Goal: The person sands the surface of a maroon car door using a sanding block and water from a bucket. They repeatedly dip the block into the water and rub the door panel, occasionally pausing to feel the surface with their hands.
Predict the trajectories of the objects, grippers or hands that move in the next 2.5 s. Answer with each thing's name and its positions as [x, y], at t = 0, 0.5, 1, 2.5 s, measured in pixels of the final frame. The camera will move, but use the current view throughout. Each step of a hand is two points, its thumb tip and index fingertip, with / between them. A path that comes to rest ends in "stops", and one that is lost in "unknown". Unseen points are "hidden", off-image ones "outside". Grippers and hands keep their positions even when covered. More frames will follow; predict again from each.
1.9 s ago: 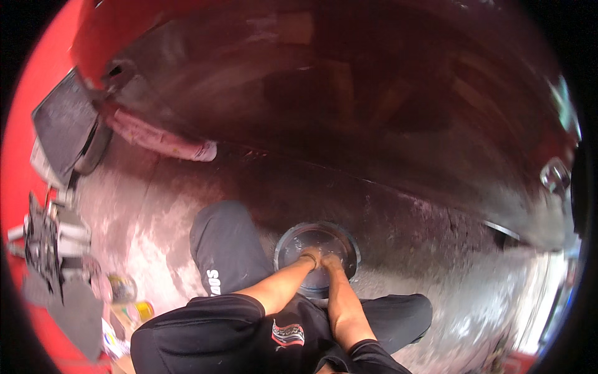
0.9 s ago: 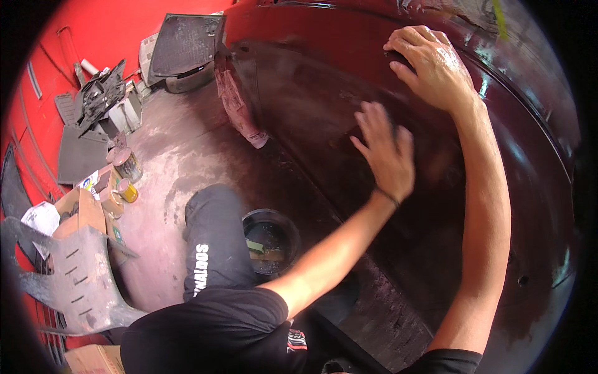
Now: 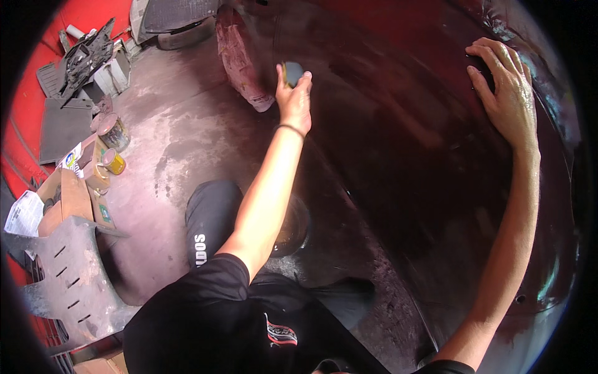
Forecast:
gray and yellow sanding block: [292, 73] [376, 46] [329, 25] [367, 102]
left hand: [300, 68]/[288, 61] [394, 71]/[377, 40] [345, 33]/[323, 23] [371, 105]/[353, 84]
right hand: [478, 67]/[477, 49] [480, 72]/[477, 51] [481, 71]/[479, 51] [499, 89]/[493, 58]

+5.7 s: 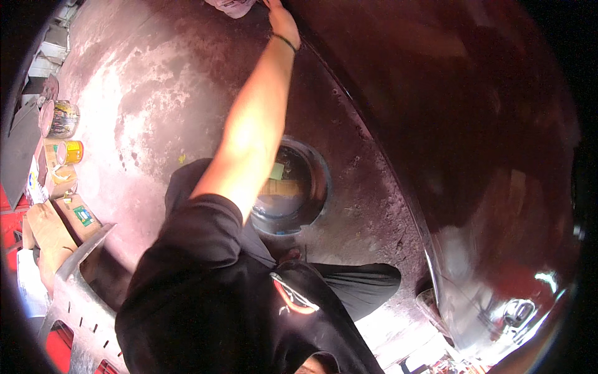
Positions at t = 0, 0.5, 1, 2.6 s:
left hand: [273, 2]/outside [345, 79]/[344, 64] [406, 95]/[379, 64] unknown

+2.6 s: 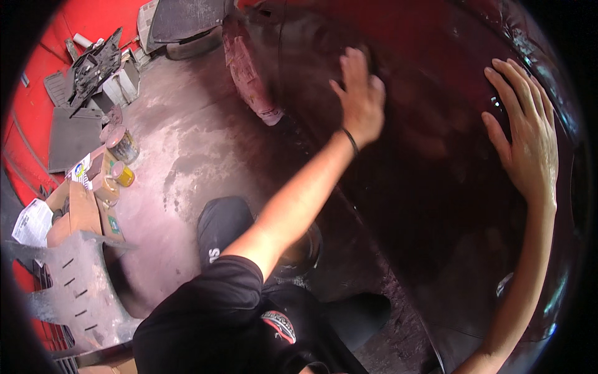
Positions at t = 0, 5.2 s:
gray and yellow sanding block: [363, 59] [334, 160]
left hand: [377, 83]/[355, 55] [337, 159]/[325, 148]

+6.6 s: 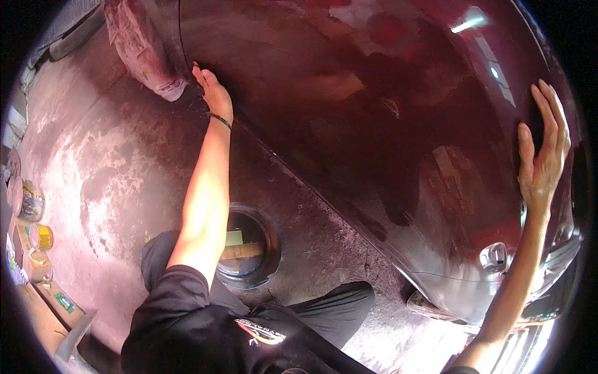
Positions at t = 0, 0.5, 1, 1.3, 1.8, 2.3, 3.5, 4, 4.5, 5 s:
gray and yellow sanding block: [204, 73] [217, 51] outside [383, 72] [356, 36] [318, 4] outside outside [222, 56] hidden
left hand: [211, 76]/[206, 71] [228, 59]/[209, 50] [239, 3]/outside [380, 99]/[365, 54] [372, 60]/[334, 17] [339, 22]/outside outside outside [214, 54]/[227, 54] [245, 237]/[241, 231]
right hand: [529, 119]/[537, 89] [530, 110]/[531, 77] [532, 113]/[538, 90] [554, 124]/[552, 99] [552, 149]/[554, 128] [549, 149]/[551, 124] [544, 147]/[549, 122] [546, 146]/[549, 121] [543, 143]/[548, 118] [543, 138]/[546, 113]

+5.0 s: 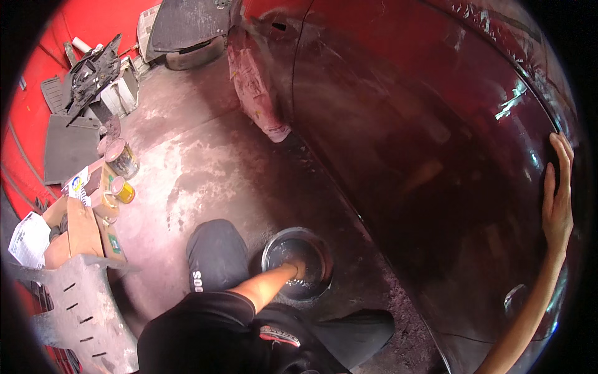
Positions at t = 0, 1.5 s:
left hand: [304, 271]/[302, 266] [335, 12]/[315, 10]

